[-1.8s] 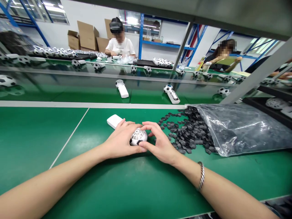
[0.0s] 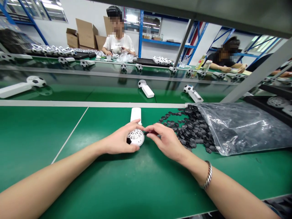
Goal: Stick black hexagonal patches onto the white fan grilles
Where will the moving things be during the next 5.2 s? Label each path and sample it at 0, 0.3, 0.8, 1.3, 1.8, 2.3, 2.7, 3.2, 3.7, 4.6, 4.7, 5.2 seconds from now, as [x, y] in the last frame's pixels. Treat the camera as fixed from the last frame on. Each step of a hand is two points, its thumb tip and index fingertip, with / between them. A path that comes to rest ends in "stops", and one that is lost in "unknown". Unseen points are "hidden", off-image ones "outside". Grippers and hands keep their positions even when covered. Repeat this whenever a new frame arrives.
black hexagonal patch: [129, 141] [129, 141] [129, 140] [129, 140] [129, 140] [130, 139] [124, 132] hidden hidden hidden hidden hidden
black hexagonal patch: [146, 133] [145, 134] [138, 141] [139, 142] [138, 141] [139, 141] [132, 137] [129, 137] [125, 135] [127, 137] stops
black hexagonal patch: hidden hidden hidden hidden hidden hidden hidden hidden [144, 133] [137, 139] stops
left hand: [136, 147]/[146, 131] [136, 148]/[146, 131] [142, 149]/[146, 131] [140, 147]/[145, 129] [142, 145]/[144, 129] [141, 144]/[145, 127] [135, 142]/[141, 126] [140, 141]/[140, 127] [135, 139]/[138, 126] [138, 142]/[142, 129] [138, 142]/[142, 128] [140, 145]/[142, 128]
right hand: [150, 134]/[144, 131] [148, 136]/[144, 135] [144, 142]/[137, 145] [140, 141]/[143, 132] [140, 140]/[143, 133] [145, 129]/[144, 127] [151, 131]/[148, 130] [161, 130]/[155, 128] [147, 135]/[143, 134] [140, 138]/[136, 139] [139, 138]/[139, 136] [138, 140]/[142, 134]

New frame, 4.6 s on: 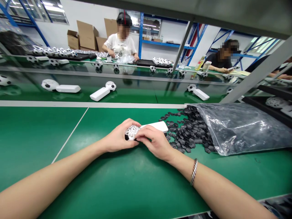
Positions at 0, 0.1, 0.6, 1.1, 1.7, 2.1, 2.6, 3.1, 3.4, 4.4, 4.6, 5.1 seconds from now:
white soccer-ball handheld fan: [141, 130] [140, 130] [141, 131] [141, 131] [141, 131] [142, 131] [135, 125] [135, 130] [135, 130] [139, 132] [141, 133] [144, 134]
left hand: [137, 142]/[141, 129] [137, 142]/[141, 129] [139, 144]/[141, 128] [138, 141]/[141, 129] [137, 139]/[141, 129] [138, 142]/[139, 126] [122, 111]/[128, 116] [129, 135]/[133, 121] [130, 137]/[134, 122] [132, 149]/[139, 126] [136, 149]/[140, 124] [140, 154]/[143, 125]
right hand: [139, 138]/[136, 139] [138, 138]/[138, 136] [137, 140]/[141, 134] [137, 138]/[141, 132] [137, 137]/[141, 131] [140, 138]/[142, 129] [149, 133]/[147, 121] [151, 134]/[147, 124] [151, 133]/[147, 124] [151, 133]/[148, 123] [154, 132]/[149, 123] [149, 140]/[143, 128]

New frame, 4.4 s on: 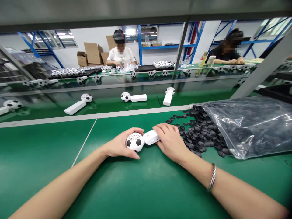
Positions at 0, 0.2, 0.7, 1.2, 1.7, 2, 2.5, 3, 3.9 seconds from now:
white soccer-ball handheld fan: [144, 139] [147, 139] [149, 141] [148, 141] [146, 142] [145, 140] [147, 145] [141, 137] [144, 138]
left hand: [139, 157]/[143, 132] [142, 157]/[145, 130] [147, 161]/[148, 132] [143, 156]/[146, 133] [142, 155]/[146, 131] [140, 146]/[144, 129] [142, 136]/[145, 132] [137, 128]/[141, 126] [147, 146]/[148, 133]
right hand: [157, 139]/[153, 129] [160, 138]/[154, 129] [156, 146]/[147, 135] [157, 142]/[156, 132] [157, 143]/[156, 133] [157, 143]/[155, 132] [151, 135]/[140, 148] [148, 141]/[142, 143] [147, 150]/[140, 145]

